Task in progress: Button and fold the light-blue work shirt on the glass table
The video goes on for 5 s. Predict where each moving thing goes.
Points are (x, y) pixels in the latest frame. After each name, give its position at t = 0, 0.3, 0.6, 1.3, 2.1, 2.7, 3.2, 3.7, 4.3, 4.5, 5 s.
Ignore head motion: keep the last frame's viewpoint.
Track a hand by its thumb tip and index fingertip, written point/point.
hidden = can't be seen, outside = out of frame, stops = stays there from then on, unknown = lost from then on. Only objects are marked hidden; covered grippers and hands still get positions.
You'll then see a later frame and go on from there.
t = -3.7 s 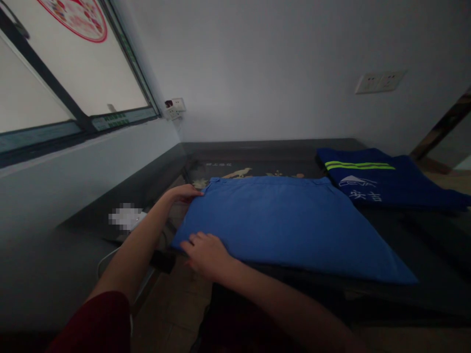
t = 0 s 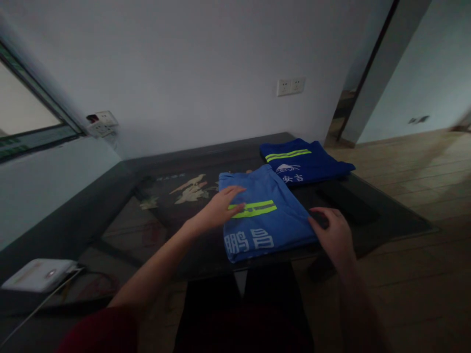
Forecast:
light-blue work shirt: (261, 214) (261, 213) (259, 212) (230, 220) (229, 221) (227, 221) (229, 220) (228, 222) (229, 221) stops
left hand: (244, 207)/(248, 192) (237, 262)/(236, 228) (225, 252)/(234, 226) (192, 263)/(203, 239) (194, 263)/(204, 238) (191, 263)/(203, 238) (185, 265)/(205, 244) (200, 282)/(209, 255) (209, 215)/(206, 198) (218, 218)/(217, 204) (204, 200)/(207, 192)
right hand: (312, 219)/(310, 212) (292, 202)/(296, 196) (280, 196)/(276, 184) (265, 200)/(262, 195) (284, 245)/(265, 230) (283, 242)/(268, 233) (285, 248)/(270, 239) (287, 251)/(271, 240) (247, 202)/(244, 190) (241, 206)/(246, 194) (241, 204)/(246, 192)

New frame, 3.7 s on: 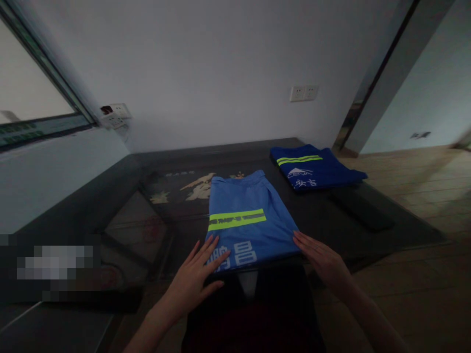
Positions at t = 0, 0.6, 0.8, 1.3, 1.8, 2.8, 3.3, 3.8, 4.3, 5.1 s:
left hand: (218, 277)/(229, 251) (226, 212)/(223, 195) (234, 215)/(231, 202) (219, 197)/(222, 190) (228, 192)/(223, 182) (222, 191)/(225, 184) (237, 234)/(239, 218) (235, 233)/(241, 222) (237, 238)/(245, 222) (237, 241)/(248, 225)
right hand: (306, 252)/(290, 240) (270, 201)/(265, 189) (256, 205)/(260, 194) (256, 204)/(260, 192) (249, 187)/(257, 178) (265, 175)/(265, 170) (269, 207)/(269, 200) (267, 204)/(265, 196) (274, 206)/(269, 202) (265, 206)/(263, 197)

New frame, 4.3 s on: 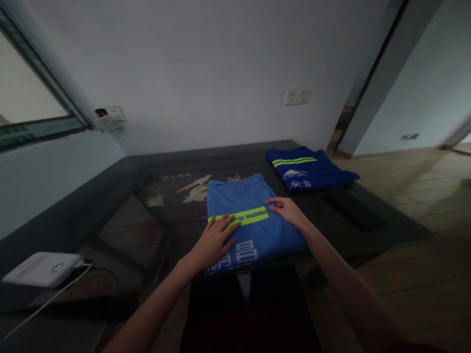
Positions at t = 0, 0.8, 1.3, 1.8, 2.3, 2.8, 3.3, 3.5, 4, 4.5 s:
light-blue work shirt: (248, 219) (246, 220) (245, 221) (248, 222) (247, 221) (248, 222) (246, 221) (246, 221) (252, 212) (304, 172)
left hand: (233, 240)/(241, 224) (234, 243)/(244, 227) (232, 241)/(243, 226) (222, 229)/(229, 220) (207, 204)/(209, 197) (218, 202)/(220, 200) (220, 198)/(220, 194) (221, 199)/(220, 194) (225, 189)/(228, 185) (276, 149)/(277, 145)
right hand: (270, 208)/(265, 204) (261, 208)/(259, 199) (253, 218)/(254, 205) (274, 211)/(269, 197) (294, 209)/(288, 203) (271, 202)/(269, 203) (267, 204)/(265, 194) (267, 205)/(266, 191) (273, 197)/(268, 181) (328, 156)/(325, 143)

